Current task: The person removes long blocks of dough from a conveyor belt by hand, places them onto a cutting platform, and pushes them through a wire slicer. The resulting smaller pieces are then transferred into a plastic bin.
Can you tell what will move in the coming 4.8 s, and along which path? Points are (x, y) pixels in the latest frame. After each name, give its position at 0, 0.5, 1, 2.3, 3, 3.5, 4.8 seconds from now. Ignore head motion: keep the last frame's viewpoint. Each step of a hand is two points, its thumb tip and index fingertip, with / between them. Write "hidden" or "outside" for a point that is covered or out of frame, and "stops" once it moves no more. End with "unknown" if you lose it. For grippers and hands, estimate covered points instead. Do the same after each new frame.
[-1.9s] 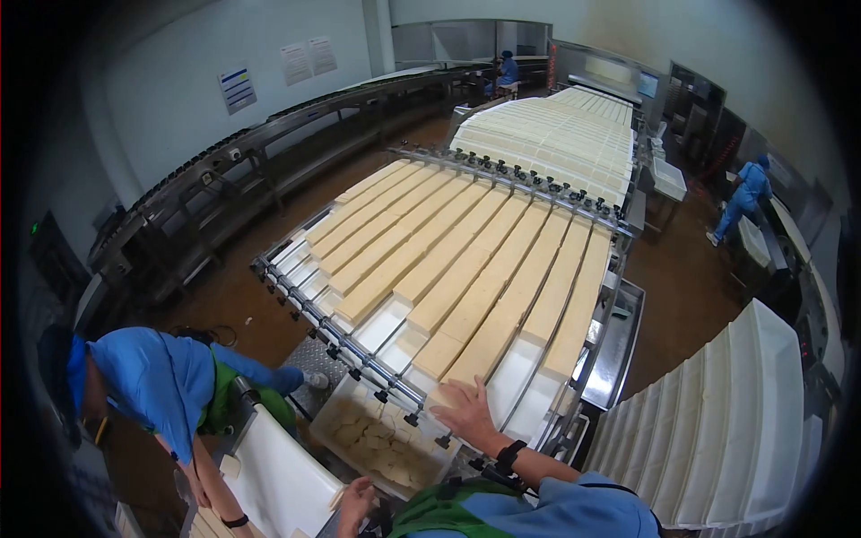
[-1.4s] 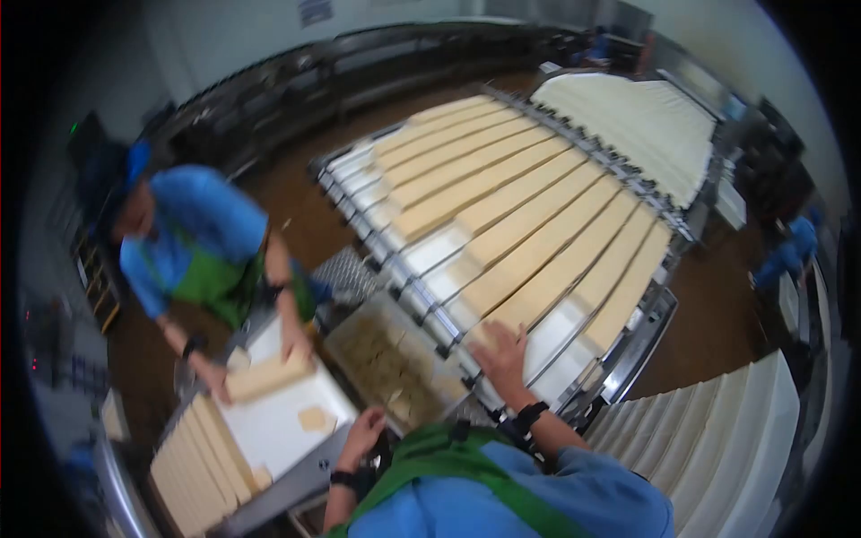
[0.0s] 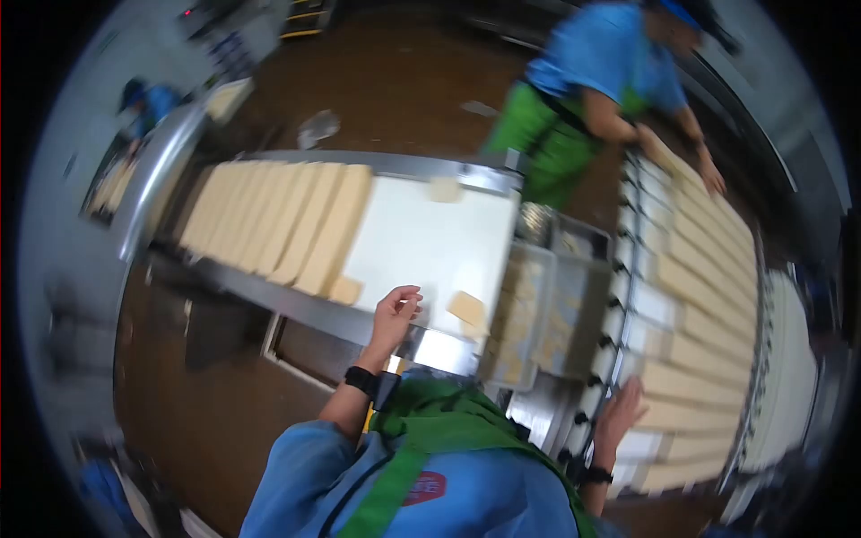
long dough block: (336, 229) (336, 229) (336, 223) (560, 316) (632, 449) (645, 450) hidden
long dough block: (288, 219) (288, 219) (288, 219) (288, 219) (288, 219) (288, 219) (334, 229)
left hand: (415, 301)/(416, 288) (331, 283)/(299, 268) (337, 280)/(305, 266) (492, 311)/(504, 274) (604, 453)/(624, 423) (601, 442)/(627, 421) (321, 277)/(293, 261)
right hand: (613, 398)/(632, 377) (391, 210)/(389, 191) (353, 185)/(362, 169) (597, 324)/(623, 336) (662, 442)/(669, 448) (601, 447)/(631, 432) (342, 187)/(349, 169)

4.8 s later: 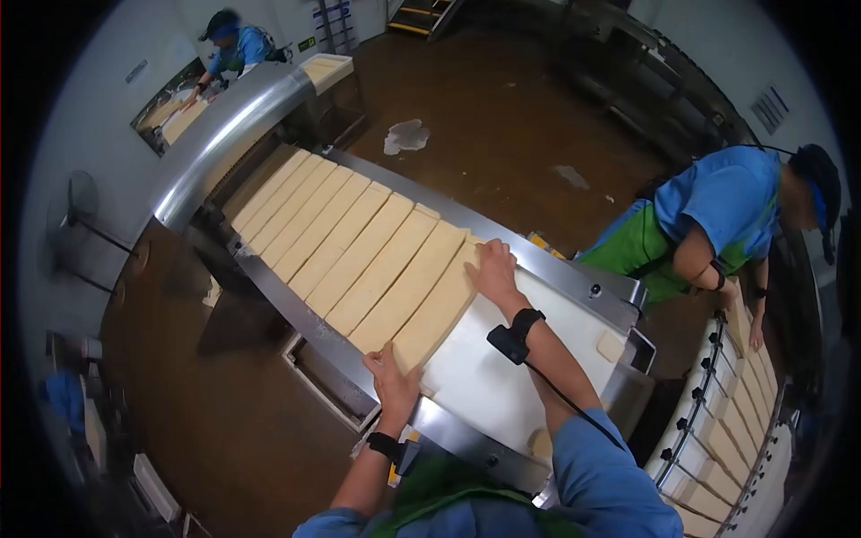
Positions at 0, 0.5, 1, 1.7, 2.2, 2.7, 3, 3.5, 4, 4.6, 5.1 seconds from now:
long dough block: (437, 307) (445, 305) (531, 359) (556, 395) (634, 536) outside outside outside stops
small dough scrap: hidden hidden hidden hidden hidden hidden hidden hidden outside (605, 481) hidden
left hand: (417, 368)/(388, 341) (431, 369)/(399, 341) (480, 387)/(477, 346) (508, 400)/(517, 365) (599, 517)/(635, 506) outside outside outside outside (608, 482)/(619, 463) outside
right hand: (466, 267)/(478, 247) (465, 264)/(479, 250) (583, 346)/(598, 339) (605, 408)/(625, 402) outside outside outside outside outside outside outside

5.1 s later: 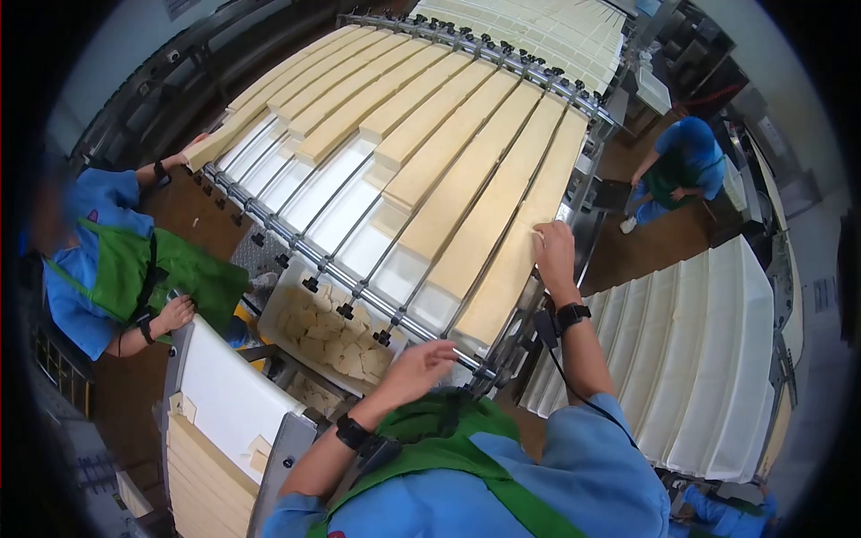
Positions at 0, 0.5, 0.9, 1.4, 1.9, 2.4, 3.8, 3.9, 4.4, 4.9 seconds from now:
long dough block: (502, 285) (504, 278) (505, 281) (503, 280) (502, 277) (503, 274) (506, 212) stops
long dough block: hidden hidden hidden (212, 444) (212, 444) (212, 444) (212, 444) (212, 444) (209, 436) (214, 408)
left hand: (448, 359)/(451, 342) (478, 340)/(480, 335) (478, 338)/(481, 333) (477, 336)/(479, 334) (477, 335)/(479, 331) (484, 337)/(485, 327) (264, 481)/(252, 498) (259, 473)/(242, 488) (256, 465)/(237, 475) (249, 444)/(223, 453)
right hand: (535, 236)/(536, 229) (536, 227)/(537, 227) (535, 229)/(539, 226) (538, 225)/(540, 224) (538, 222)/(539, 222) (555, 213)/(558, 198) (208, 413)/(197, 406) (193, 416)/(181, 407) (183, 408)/(175, 392) (193, 363)/(190, 342)

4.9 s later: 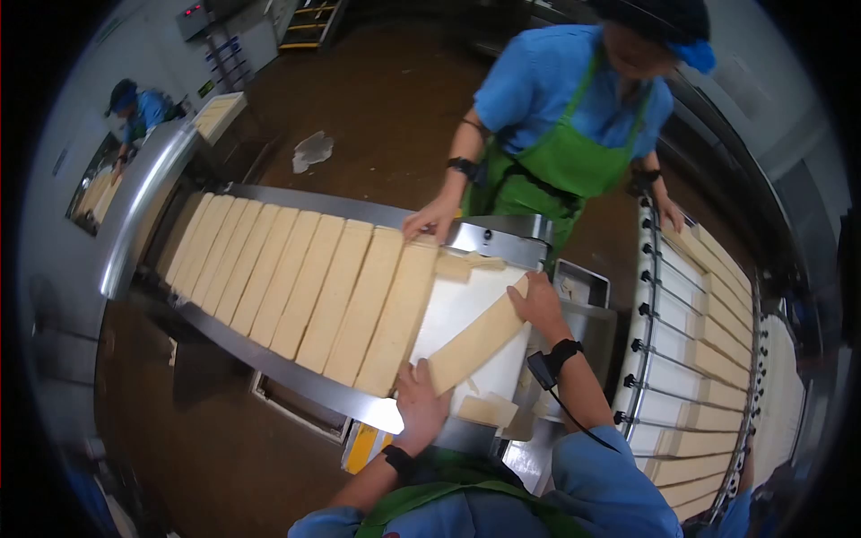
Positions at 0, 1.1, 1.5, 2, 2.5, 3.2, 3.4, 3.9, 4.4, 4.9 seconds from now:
long dough block: (478, 339) (687, 383) (698, 386) (671, 371) (696, 386) stops
long dough block: (365, 305) (365, 305) (365, 305) (365, 305) (365, 305) (416, 316) (423, 319) (464, 325) (636, 386) (678, 413)
left hand: (449, 391)/(422, 359) (659, 385)/(676, 356) (663, 371)/(667, 344) (655, 373)/(662, 348) (396, 387)/(365, 375) (416, 386)/(379, 367) (421, 386)/(384, 366) (436, 387)/(408, 354) (583, 398)/(604, 367) (653, 423)/(676, 392)
right hand: (509, 289)/(527, 277) (693, 375)/(699, 376) (680, 378)/(696, 375) (653, 376)/(675, 360) (524, 316)/(530, 292) (421, 262)/(431, 246) (437, 265)/(450, 251) (494, 293)/(508, 283) (676, 383)/(687, 382) (694, 397)/(694, 408)

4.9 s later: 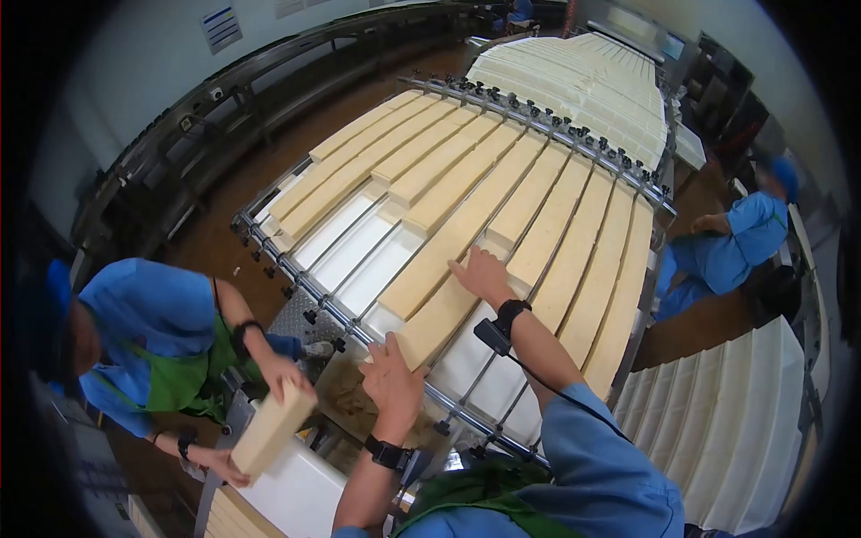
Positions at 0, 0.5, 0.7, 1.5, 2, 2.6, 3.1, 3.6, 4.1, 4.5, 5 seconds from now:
long dough block: (441, 316) (443, 311) (450, 304) (423, 276) (448, 294) stops
long dough block: outside outside outside outside outside outside (261, 531) (277, 506) (418, 397) (472, 351) (478, 341)
left hand: (422, 375)/(391, 336) (424, 354)/(387, 324) (420, 347)/(385, 324) (310, 471)/(287, 458) outside outside outside outside/(275, 536) (403, 457)/(363, 429) (454, 411)/(422, 379) (448, 386)/(416, 361)
right hand: (450, 264)/(474, 256) (456, 257)/(481, 235) (446, 289)/(464, 259) (421, 332)/(411, 308) (265, 460)/(245, 452) (231, 507)/(222, 496) (236, 497)/(226, 480) (267, 474)/(268, 454) (459, 327)/(474, 308) (480, 296)/(504, 291) (488, 311)/(505, 287)

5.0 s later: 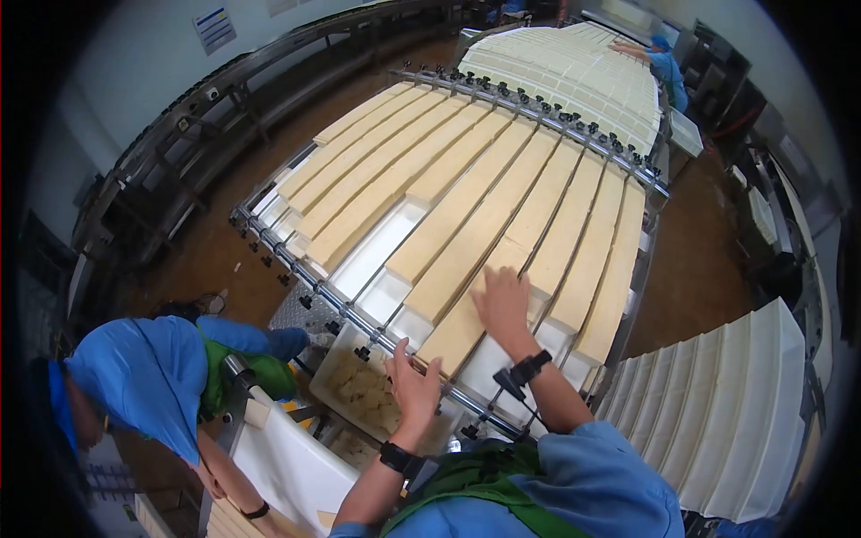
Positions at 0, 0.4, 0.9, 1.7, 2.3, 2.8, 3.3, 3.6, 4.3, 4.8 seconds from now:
long dough block: (467, 320) (471, 314) (476, 305) stops
long dough block: (264, 524) (264, 524) (264, 524) (270, 517) (288, 485) (315, 457) (479, 377) (486, 366) (511, 334) (512, 325)
small square dough slices: hidden hidden hidden hidden hidden hidden hidden hidden (479, 392) (393, 418)
left hand: (436, 363)/(404, 339) (418, 378)/(404, 346) (290, 508)/(277, 502) outside (300, 535)/(274, 533) (309, 509)/(279, 502) (461, 449)/(428, 414) (478, 430)/(449, 393) (468, 402)/(458, 367) (383, 425)/(370, 401)
right hand: (476, 290)/(492, 266) (437, 369)/(430, 334) (325, 432)/(306, 407) (231, 501)/(221, 488) (254, 458)/(255, 435) (304, 438)/(313, 415) (512, 306)/(524, 301) (502, 304)/(524, 300) (474, 408)/(478, 372) (473, 406)/(462, 399)

